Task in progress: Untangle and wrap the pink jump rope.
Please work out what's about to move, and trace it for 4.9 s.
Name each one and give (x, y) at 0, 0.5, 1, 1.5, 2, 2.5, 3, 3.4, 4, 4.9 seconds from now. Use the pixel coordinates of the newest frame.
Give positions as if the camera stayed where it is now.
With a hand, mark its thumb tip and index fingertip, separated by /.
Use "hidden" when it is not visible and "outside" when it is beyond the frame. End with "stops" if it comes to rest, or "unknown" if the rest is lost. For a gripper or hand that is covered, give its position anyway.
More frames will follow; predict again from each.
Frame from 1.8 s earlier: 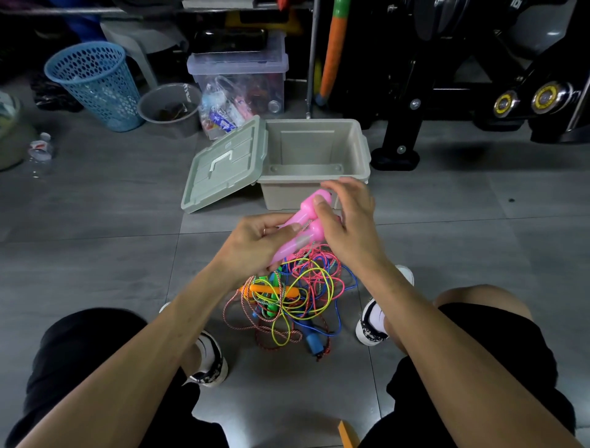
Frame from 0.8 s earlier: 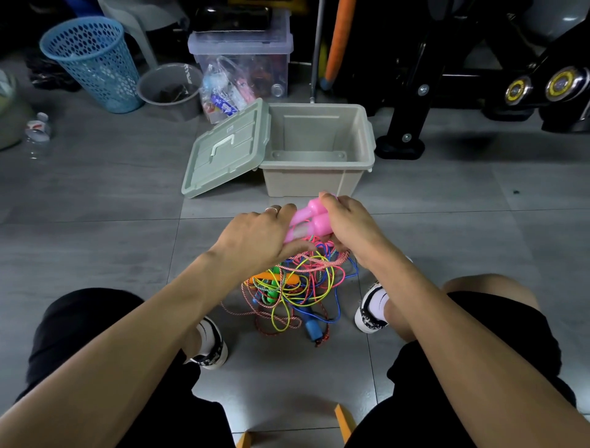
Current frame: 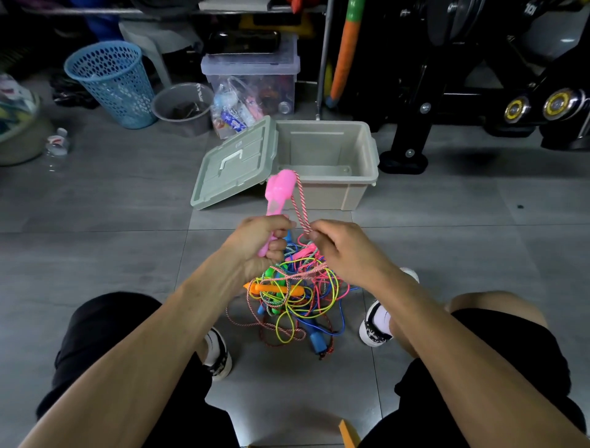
pink-handled jump rope with striped cord: (281, 211) (267, 202) (320, 245) (337, 273) (296, 216) (280, 214) (282, 217) (309, 230) (335, 273) (292, 217)
left hand: (293, 224)/(285, 221) (278, 190)/(279, 207) (319, 223)/(310, 262) (338, 265)/(302, 279) (285, 200)/(293, 226) (271, 196)/(269, 230) (280, 198)/(272, 226) (303, 217)/(286, 239) (330, 264)/(302, 270) (285, 211)/(283, 209)
right hand: (310, 234)/(308, 242) (297, 250)/(306, 263) (329, 235)/(329, 233) (337, 239)/(344, 238) (340, 219)/(342, 231) (303, 254)/(314, 263) (303, 268)/(324, 276) (329, 244)/(337, 257) (326, 230)/(333, 232) (314, 247)/(318, 259)

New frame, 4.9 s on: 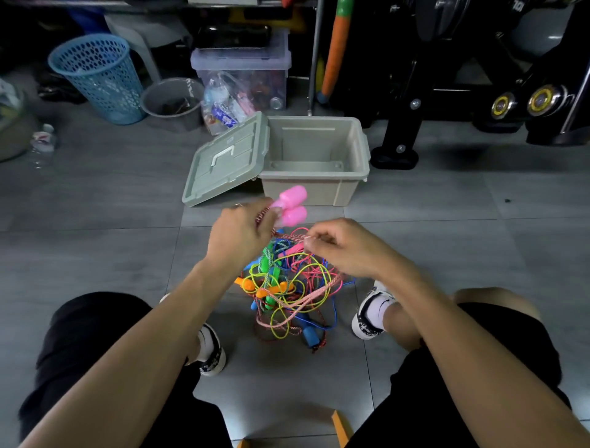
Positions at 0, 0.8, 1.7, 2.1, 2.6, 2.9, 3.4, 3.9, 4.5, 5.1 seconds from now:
pink-handled jump rope with striped cord: (282, 212) (300, 241) (315, 247) (304, 253) (277, 209) (311, 244) (315, 258) (285, 215) (318, 251) (284, 216)
left hand: (275, 207)/(273, 205) (290, 231)/(291, 238) (322, 249)/(314, 238) (304, 254)/(306, 244) (269, 204)/(264, 197) (310, 243)/(311, 237) (314, 263)/(313, 255) (281, 211)/(281, 213) (325, 259)/(315, 250) (287, 204)/(291, 216)
right hand: (303, 242)/(307, 254) (332, 212)/(332, 216) (314, 224)/(322, 231) (336, 215)/(339, 223) (310, 246)/(324, 264) (326, 222)/(326, 233) (336, 215)/(343, 223) (315, 255)/(331, 268) (325, 221)/(323, 226) (327, 246)/(333, 257)

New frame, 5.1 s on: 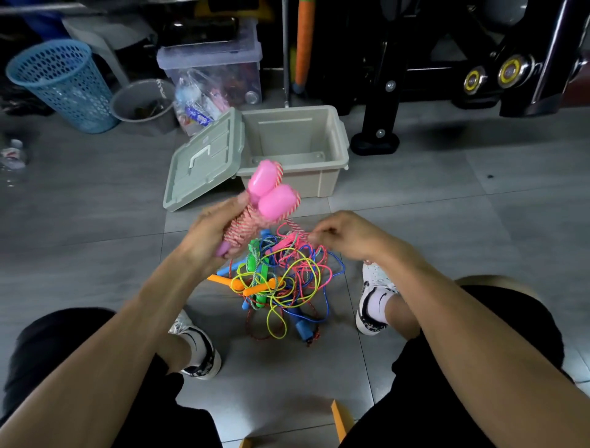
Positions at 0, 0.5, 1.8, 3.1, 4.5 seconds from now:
pink-handled jump rope with striped cord: (255, 212) (269, 226) (276, 240) (271, 226) (273, 216)
left hand: (253, 200)/(261, 212) (269, 208)/(257, 218) (275, 259)/(267, 227) (271, 235)/(272, 230) (283, 238)/(261, 215)
right hand: (304, 239)/(312, 250) (282, 233)/(289, 238) (277, 219)/(289, 227) (284, 232)/(292, 231) (283, 203)/(291, 207)

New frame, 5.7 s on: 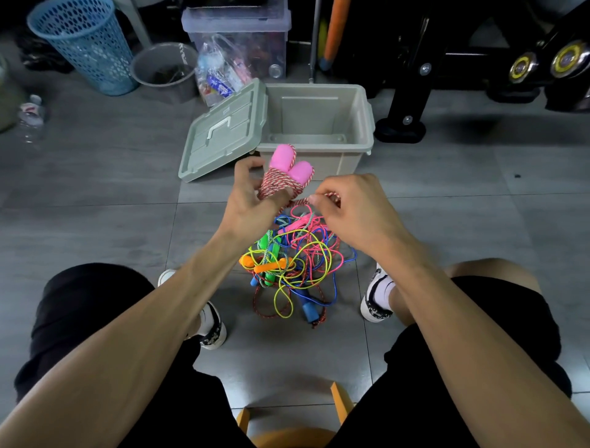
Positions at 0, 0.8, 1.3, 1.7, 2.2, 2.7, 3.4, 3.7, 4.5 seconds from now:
pink-handled jump rope with striped cord: (281, 181) (300, 210) (299, 214) (300, 220) (298, 228) (301, 224) (291, 215) (288, 217) (289, 211)
left hand: (290, 191)/(271, 163) (292, 200)/(297, 191) (291, 198)/(283, 187) (297, 201)/(285, 193) (296, 211)/(287, 201) (294, 202)/(293, 188) (273, 193)/(282, 191) (273, 194)/(281, 194) (277, 186)/(283, 183)
right hand: (309, 195)/(312, 204) (309, 173)/(319, 163) (307, 185)/(300, 180) (309, 201)/(312, 194) (303, 208)/(313, 206) (305, 201)/(303, 201) (297, 200)/(295, 193) (295, 202)/(292, 197) (296, 193)/(290, 188)

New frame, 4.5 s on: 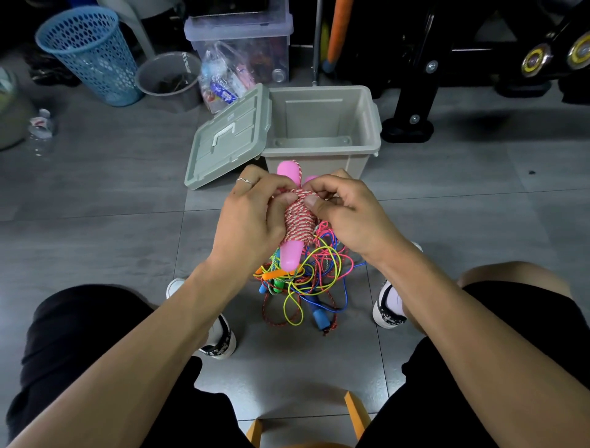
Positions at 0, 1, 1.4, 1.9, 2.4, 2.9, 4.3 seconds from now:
pink-handled jump rope with striped cord: (298, 218) (304, 231) (298, 213) (294, 214) (294, 214) (284, 222) (247, 244)
left hand: (284, 193)/(290, 189) (283, 209)/(290, 206) (280, 201)/(290, 201) (281, 204)/(288, 202) (286, 206)/(279, 183) (289, 195)/(294, 205) (244, 224)/(240, 233)
right hand: (304, 199)/(299, 194) (303, 203)/(307, 199) (291, 208)/(302, 198) (290, 210)/(302, 202) (309, 202)/(312, 201) (300, 210)/(306, 210) (282, 229)/(291, 233)

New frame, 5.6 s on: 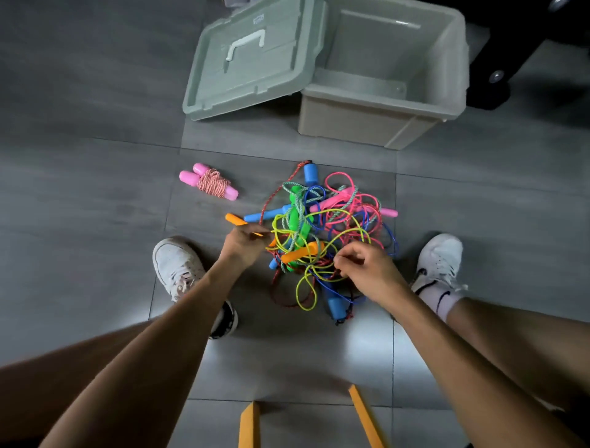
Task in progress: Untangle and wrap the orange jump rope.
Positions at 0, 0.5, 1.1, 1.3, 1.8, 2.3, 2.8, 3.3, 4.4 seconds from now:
orange-handled jump rope with yellow cord: (297, 251) (329, 258) outside hidden hidden hidden (588, 231) (574, 160) outside
left hand: (272, 239)/(271, 239) (293, 251)/(297, 247) (332, 277)/(359, 275) (295, 232)/(306, 238) (443, 185)/(408, 222) (360, 101)/(360, 144) (403, 202)/(436, 215) (411, 171)/(415, 194) (436, 235)/(446, 234)
right hand: (336, 261)/(335, 264) (364, 276)/(363, 281) (346, 285)/(340, 250) (391, 272)/(387, 252) (515, 190)/(495, 213) (551, 210)/(528, 235) (481, 216)/(467, 229) (427, 245)/(416, 279) (489, 228)/(464, 263)

